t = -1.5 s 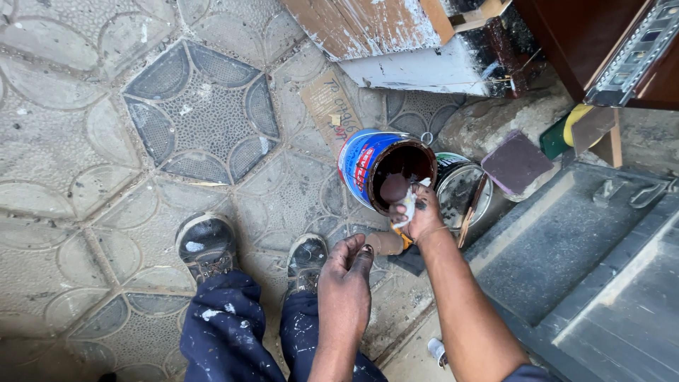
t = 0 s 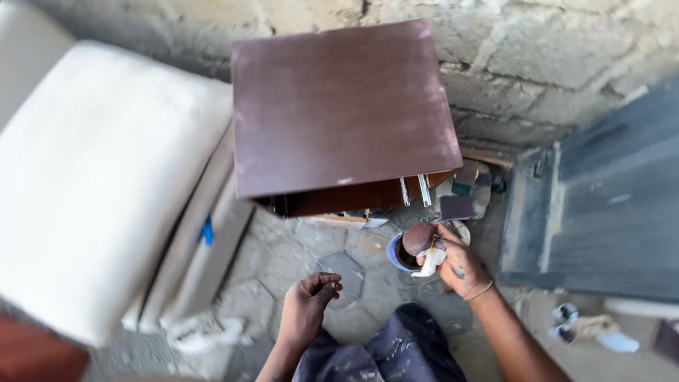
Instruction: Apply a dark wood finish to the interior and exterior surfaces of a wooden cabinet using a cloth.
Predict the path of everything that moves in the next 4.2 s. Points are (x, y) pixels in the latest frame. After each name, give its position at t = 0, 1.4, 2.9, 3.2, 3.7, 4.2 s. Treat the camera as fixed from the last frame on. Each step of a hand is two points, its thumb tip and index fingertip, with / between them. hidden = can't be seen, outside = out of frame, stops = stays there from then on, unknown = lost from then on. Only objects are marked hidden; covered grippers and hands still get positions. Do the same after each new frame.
stained white cloth pad: (424, 246) (442, 180) (384, 189) (376, 190) (260, 208) (249, 207)
left hand: (335, 286)/(341, 282) (418, 150)/(404, 159) (423, 138)/(401, 150) (418, 135)/(394, 150) (333, 165)/(308, 171) (345, 166)/(310, 165)
right hand: (433, 238)/(422, 228) (447, 174)/(445, 178) (387, 187)/(395, 191) (377, 189)/(376, 188) (263, 200)/(263, 199) (247, 209)/(248, 212)

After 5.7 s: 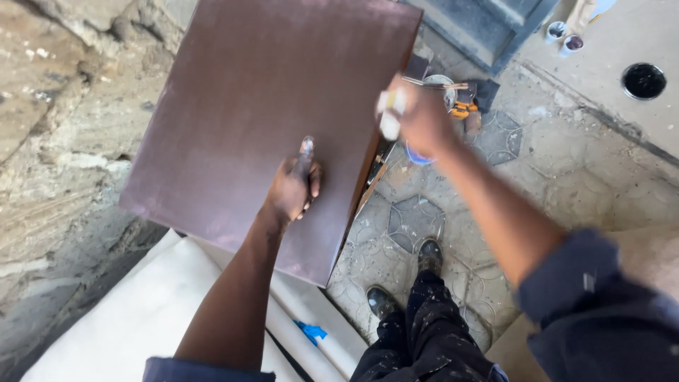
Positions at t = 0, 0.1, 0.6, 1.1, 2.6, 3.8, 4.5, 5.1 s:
stained white cloth pad: (390, 110) (344, 223) (369, 153) (440, 2) (365, 289) (348, 275) (355, 265) (333, 309)
left hand: (312, 142)/(317, 194) (313, 142)/(319, 191) (324, 143)/(326, 183) (330, 120)/(330, 171) outside (308, 368)/(339, 374) (325, 349)/(348, 358) (309, 366)/(336, 376)
right hand: (380, 108)/(392, 94) (344, 240)/(342, 220) (380, 179)/(360, 153) outside (358, 275)/(353, 283) (343, 274)/(340, 264) (354, 265)/(347, 260) (334, 311)/(328, 297)

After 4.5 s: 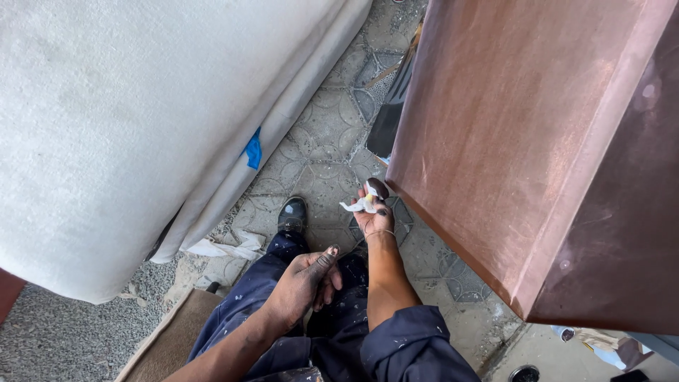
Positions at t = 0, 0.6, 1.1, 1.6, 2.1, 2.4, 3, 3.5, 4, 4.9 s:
stained white cloth pad: (369, 197) (422, 266) outside outside outside outside outside (637, 255) outside outside
left hand: (335, 246)/(337, 288) (358, 275)/(362, 329) (385, 365)/outside outside outside outside outside outside outside outside
right hand: (371, 197)/(371, 184) (427, 274)/(435, 252) outside outside outside outside outside (638, 257)/(638, 248) outside outside

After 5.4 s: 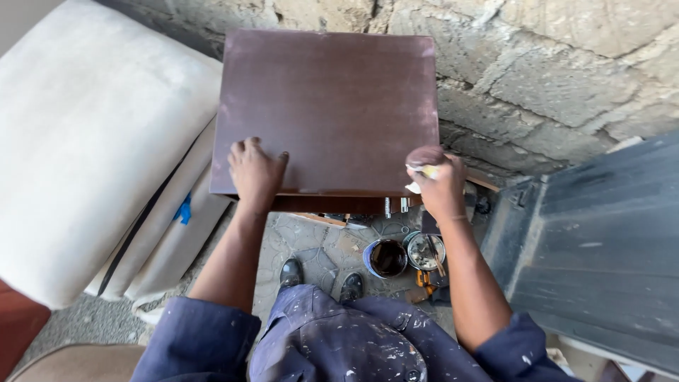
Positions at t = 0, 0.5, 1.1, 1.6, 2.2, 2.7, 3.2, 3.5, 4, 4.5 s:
stained white cloth pad: (423, 167) (419, 149) (423, 143) (429, 185) (377, 211) (448, 254) (453, 303) (428, 297) (369, 285) (354, 279)
dark brown wooden cabinet: (327, 119) (329, 117) (329, 117) (352, 123) (323, 122) (327, 138) (343, 183) (339, 177) (329, 158) (315, 158)
left hand: (286, 156)/(258, 143) (262, 139)/(217, 132) (263, 132)/(215, 130) (279, 102)/(238, 94) (298, 128)/(277, 112) (356, 211)/(352, 203) (351, 262)/(341, 264) (349, 260)/(332, 261) (301, 231)/(321, 242) (301, 215)/(311, 224)
right hand: (412, 169)/(419, 159) (406, 146)/(444, 143) (408, 138)/(423, 148) (417, 170)/(429, 184) (363, 206)/(373, 217) (429, 252)/(434, 252) (438, 317)/(439, 301) (411, 313)/(412, 299) (357, 287)/(357, 289) (343, 281)/(342, 283)

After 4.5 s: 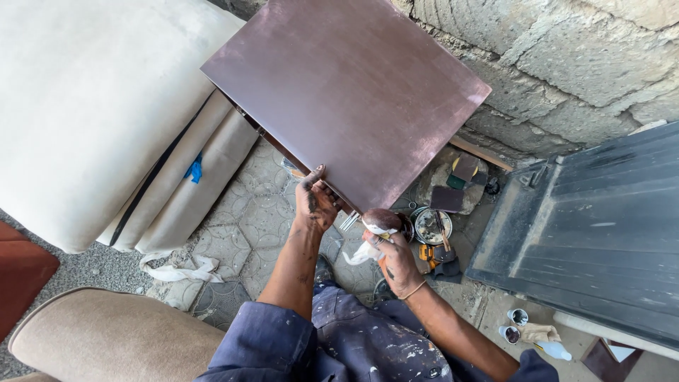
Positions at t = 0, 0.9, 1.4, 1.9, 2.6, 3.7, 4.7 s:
stained white cloth pad: (378, 230) (431, 277) (453, 294) (402, 261) (456, 131) (474, 115) (416, 264)
dark brown wooden cabinet: (345, 104) (385, 159) (385, 159) (385, 159) (345, 102) (366, 108) (347, 142)
left hand: (324, 166)/(334, 177) (315, 239)/(329, 243) (384, 285)/(388, 291) (345, 245)/(324, 230) (397, 163)/(369, 138) (413, 170)/(394, 143) (384, 273)/(386, 263)
right hand: (367, 231)/(364, 234) (425, 292)/(423, 282) (450, 286)/(449, 282) (406, 257)/(403, 252) (443, 130)/(457, 116) (463, 115)/(469, 102) (419, 253)/(420, 255)

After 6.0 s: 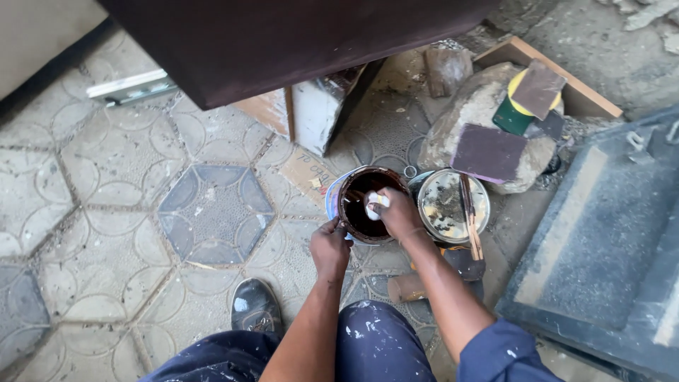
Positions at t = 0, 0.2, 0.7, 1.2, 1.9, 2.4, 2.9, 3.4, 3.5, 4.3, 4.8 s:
stained white cloth pad: (376, 203) (366, 201) (362, 204) (370, 215) (383, 201) (361, 184) (254, 126) (250, 107) (265, 114) (284, 122) (218, 113)
left hand: (343, 226)/(340, 220) (340, 225)/(339, 220) (341, 226)/(341, 222) (334, 231)/(339, 225) (313, 245)/(320, 224) (289, 226)/(286, 203) (262, 174)/(278, 189) (245, 184)/(261, 215) (250, 197)/(262, 218) (136, 154)/(159, 159) (35, 4)/outside
right hand: (371, 202)/(375, 195) (365, 200)/(366, 194) (363, 202)/(361, 204) (369, 206)/(369, 209) (385, 180)/(371, 179) (374, 193)/(369, 159) (362, 63)/(433, 25) (313, 85)/(357, 41) (289, 132)/(307, 115) (284, 130)/(297, 114) (208, 117)/(214, 120)

